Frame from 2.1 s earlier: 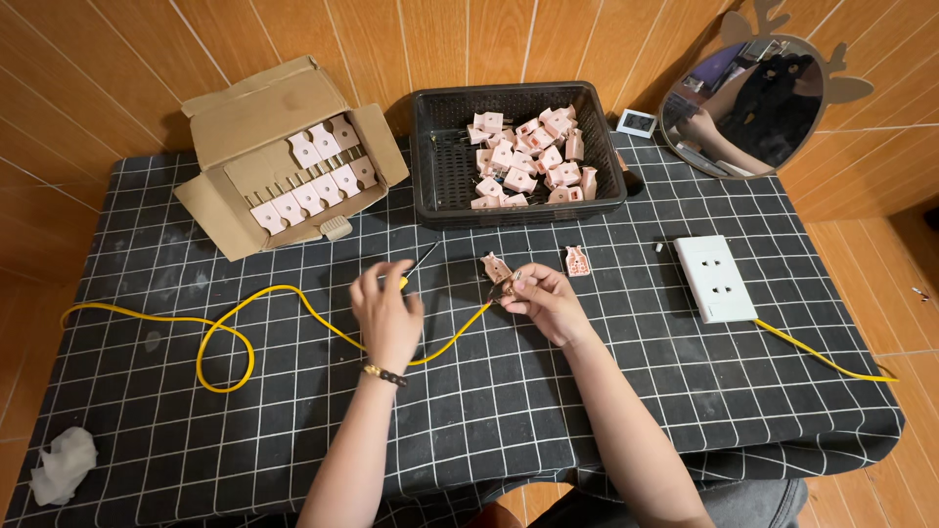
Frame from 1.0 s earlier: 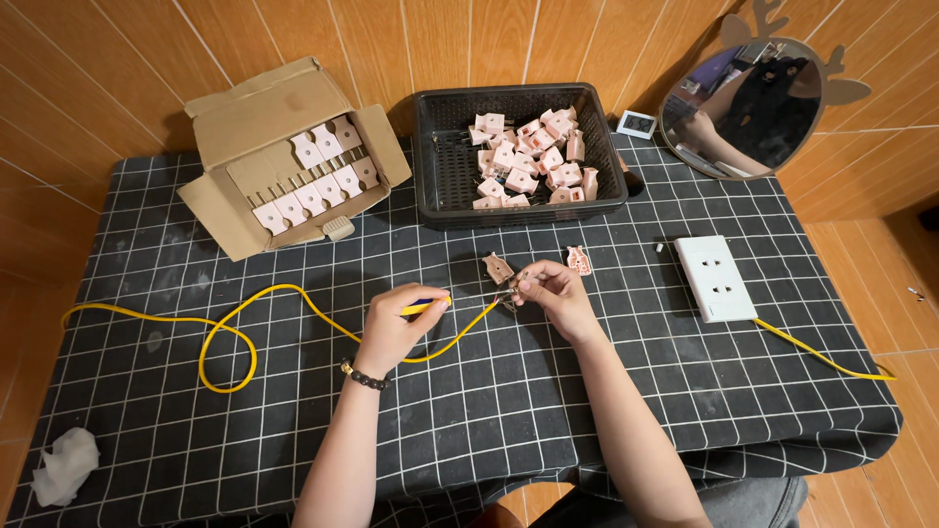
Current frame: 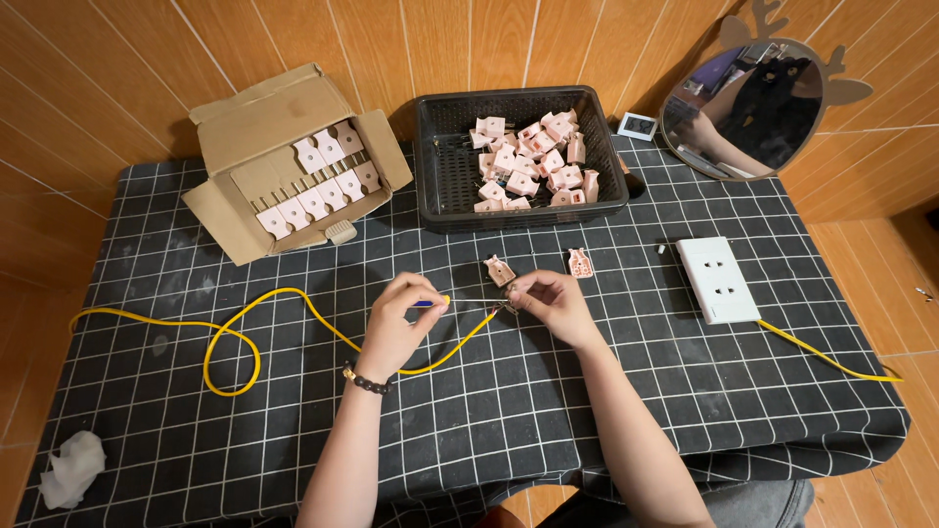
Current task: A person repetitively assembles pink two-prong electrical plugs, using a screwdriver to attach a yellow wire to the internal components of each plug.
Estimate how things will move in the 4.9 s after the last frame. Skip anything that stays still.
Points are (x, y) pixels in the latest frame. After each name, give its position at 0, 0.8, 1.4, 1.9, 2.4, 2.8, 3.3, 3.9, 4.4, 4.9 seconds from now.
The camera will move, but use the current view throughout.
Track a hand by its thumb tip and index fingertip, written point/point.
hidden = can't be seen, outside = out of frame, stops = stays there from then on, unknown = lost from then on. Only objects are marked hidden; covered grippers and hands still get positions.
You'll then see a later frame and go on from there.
yellow-handled screwdriver: (443, 301) (445, 305) (450, 305) (477, 306) (468, 311) (468, 314) (467, 307) (465, 302) (462, 304) (458, 305)
metal plug prong: (511, 299) (513, 298) (515, 297) (527, 276) (504, 244) hidden hidden hidden hidden hidden
left hand: (443, 303)/(444, 300) (441, 305)/(441, 276) (446, 305)/(455, 281) (472, 313)/(483, 298) (473, 314)/(470, 305) (472, 318)/(473, 304) (477, 315)/(476, 296) (465, 309)/(467, 288) (459, 310)/(465, 298) (448, 302)/(460, 293)
right hand: (509, 296)/(510, 287) (512, 290)/(511, 280) (516, 287)/(516, 282) (540, 269)/(537, 263) (509, 308)/(513, 295) (516, 299)/(516, 289) (535, 268)/(531, 262) (539, 272)/(534, 265) (531, 277)/(531, 272) (525, 281)/(524, 279)

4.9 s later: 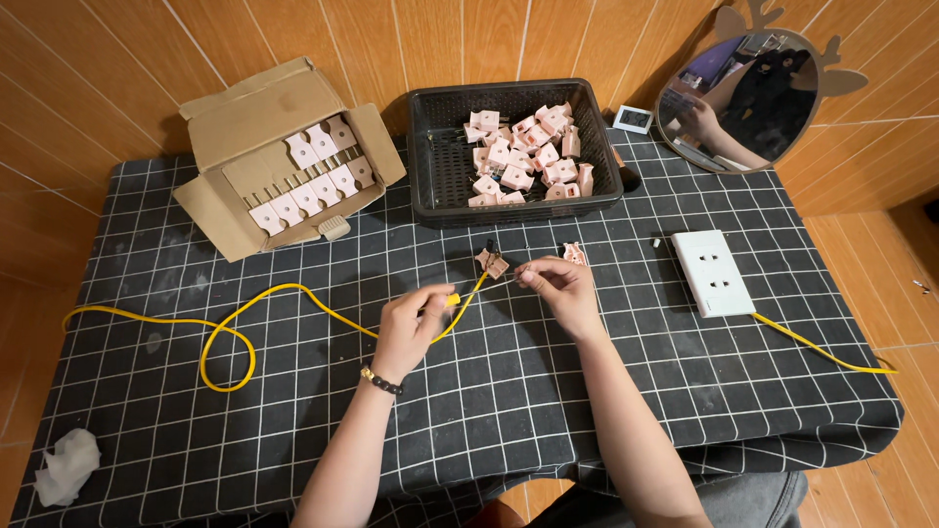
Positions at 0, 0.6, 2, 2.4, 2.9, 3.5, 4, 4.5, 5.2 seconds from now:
yellow-handled screwdriver: (453, 299) (449, 300) (410, 286) stops
metal plug prong: hidden hidden hidden (509, 261) (510, 302) (510, 311) (522, 322) (523, 321) (513, 317)
metal plug prong: (519, 277) (517, 278) (533, 263) (531, 262) (519, 274) (510, 286) (508, 292) (506, 293) (499, 300)
left hand: (443, 296)/(455, 287) (434, 290)/(447, 295) (473, 309)/(477, 285) (470, 309)/(488, 283) (476, 317)/(499, 301) (476, 317)/(498, 306) (478, 321)/(500, 314) (480, 323)/(506, 318) (491, 319)/(494, 307)
right hand: (520, 274)/(519, 273) (517, 275)/(516, 274) (541, 256)/(540, 250) (539, 256)/(537, 252) (526, 269)/(522, 263) (516, 283)/(507, 279) (516, 285)/(509, 282) (515, 281)/(507, 277) (499, 290)/(495, 288)

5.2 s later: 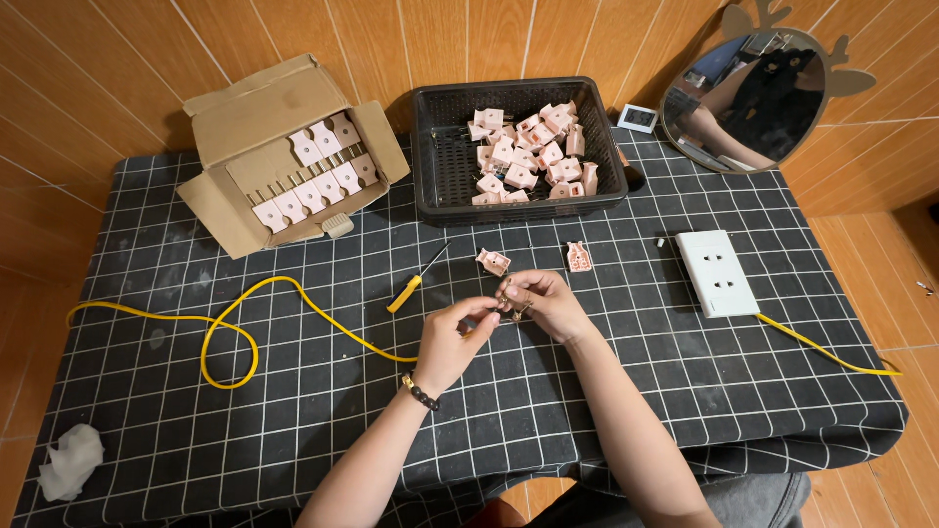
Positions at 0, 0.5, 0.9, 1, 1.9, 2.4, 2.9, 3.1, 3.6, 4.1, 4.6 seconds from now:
yellow-handled screwdriver: (414, 282) (414, 282) (414, 282) (414, 282) (430, 281) (439, 298) (439, 299) (439, 300) (442, 299) stops
left hand: (496, 316)/(499, 303) (484, 308)/(495, 304) (490, 312)/(494, 305) (491, 312)/(495, 304) (426, 284)/(421, 274) (440, 302)/(438, 295) (443, 301)/(438, 297) (431, 292)/(433, 306) (442, 305)/(438, 280) (440, 294)/(444, 282) (440, 296)/(442, 269)
right hand: (503, 286)/(500, 285) (503, 298)/(498, 291) (503, 296)/(501, 288) (501, 294)/(500, 286) (514, 280)/(511, 272) (516, 276)/(512, 269) (510, 280)/(511, 272) (508, 281)/(510, 276) (513, 279)/(514, 274) stops

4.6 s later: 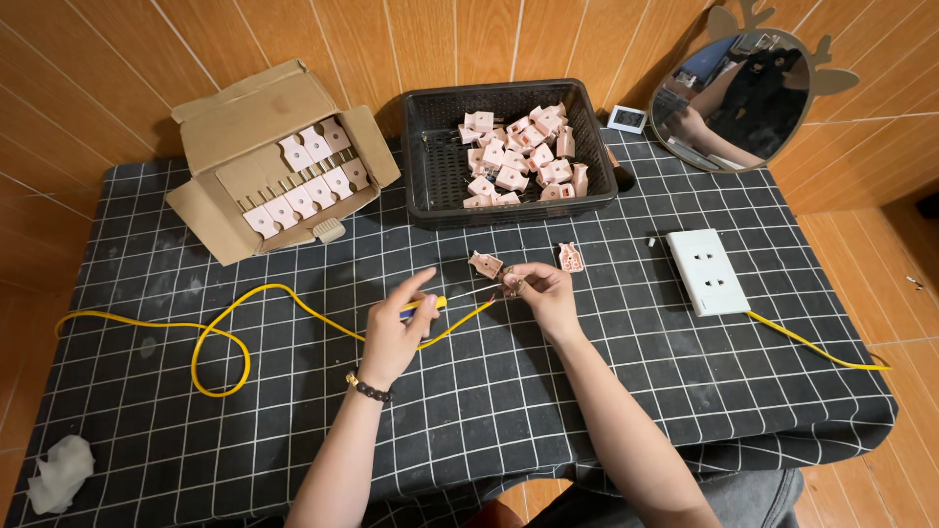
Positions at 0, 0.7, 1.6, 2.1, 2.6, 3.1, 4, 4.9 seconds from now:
yellow-handled screwdriver: (437, 302) (419, 272) (392, 286) stops
pink plug shell half: (569, 258) (569, 258) (525, 259) (533, 254) (505, 268) (496, 272) (501, 282) (489, 294)
left hand: (431, 299)/(433, 272) (428, 297)/(425, 281) (467, 307)/(472, 292) (473, 311)/(482, 284) (467, 311)/(483, 283) (468, 313)/(482, 284) (478, 317)/(491, 297) (455, 297)/(458, 275)
right hand: (502, 276)/(505, 268) (500, 276)/(502, 271) (521, 266)/(520, 243) (527, 257)/(521, 239) (503, 280)/(496, 250) (493, 277)/(486, 251) (500, 265)/(484, 273) (488, 279)/(470, 288)

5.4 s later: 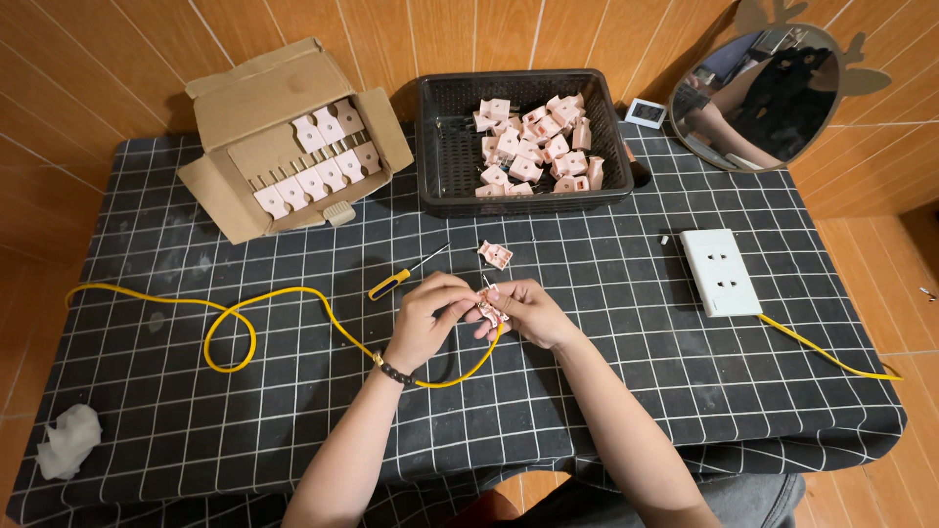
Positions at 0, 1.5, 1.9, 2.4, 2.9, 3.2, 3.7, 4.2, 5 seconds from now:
pink plug shell half: (491, 307) (494, 284) (495, 280) (527, 262) (525, 263) (524, 264) (527, 265) (522, 267) (519, 261)
pink plug shell half: (496, 255) (496, 255) (496, 255) (494, 252) (488, 249) (492, 235) (528, 257) (520, 259) (520, 256)
left hand: (474, 295)/(480, 298) (492, 309)/(486, 264) (480, 293)/(478, 261) (496, 262)/(478, 240) (492, 260)/(472, 239) (493, 243)/(493, 231) (515, 268)/(530, 255) (514, 276)/(526, 260) (511, 279)/(517, 254)
right hand: (486, 292)/(469, 302) (483, 278)/(474, 278) (491, 272)/(482, 274) (524, 253)/(512, 253) (521, 253)/(511, 253) (520, 255)/(510, 254) (516, 259)/(506, 258) (510, 266)/(502, 251) (504, 263)/(500, 251)

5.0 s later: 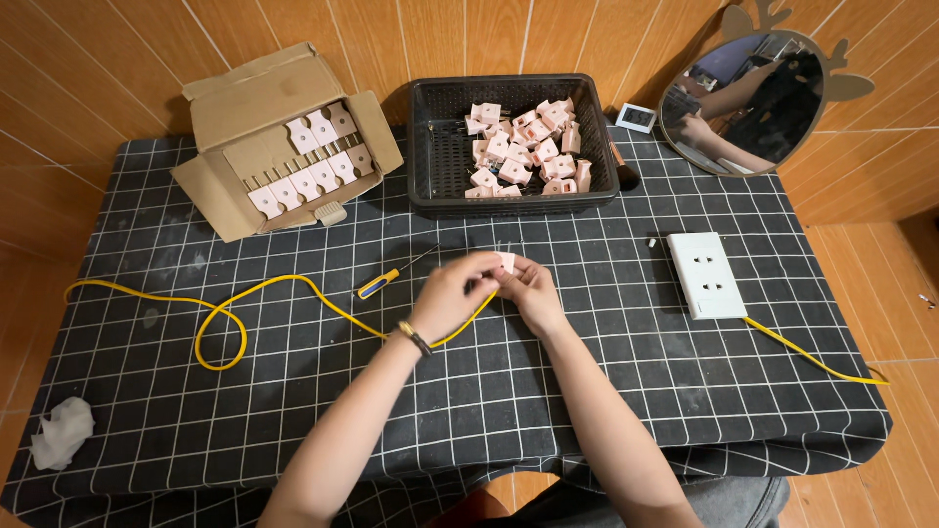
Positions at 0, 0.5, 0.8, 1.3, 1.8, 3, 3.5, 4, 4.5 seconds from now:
pink plug shell half: (505, 267) (509, 259) (495, 264) (482, 270) (475, 272) (472, 274) (478, 277) (470, 274) (478, 267)
pink plug shell half: (505, 263) (509, 255) (495, 259) (482, 266) (475, 269) (471, 277) (474, 276) (465, 273) (479, 264)
left hand: (495, 285)/(502, 260) (471, 264)/(470, 265) (480, 269)/(478, 266) (478, 278)/(482, 274) (478, 275)/(475, 259) (470, 273)/(468, 259) (474, 271)/(479, 260) (464, 270)/(469, 259) (447, 262)/(452, 255)
right hand: (490, 269)/(486, 257) (502, 257)/(500, 256) (484, 267)/(487, 264) (471, 282)/(475, 264) (464, 288)/(468, 265) (518, 244)/(523, 245) (482, 269)/(474, 271) (484, 271)/(474, 271) (469, 273)/(470, 264)

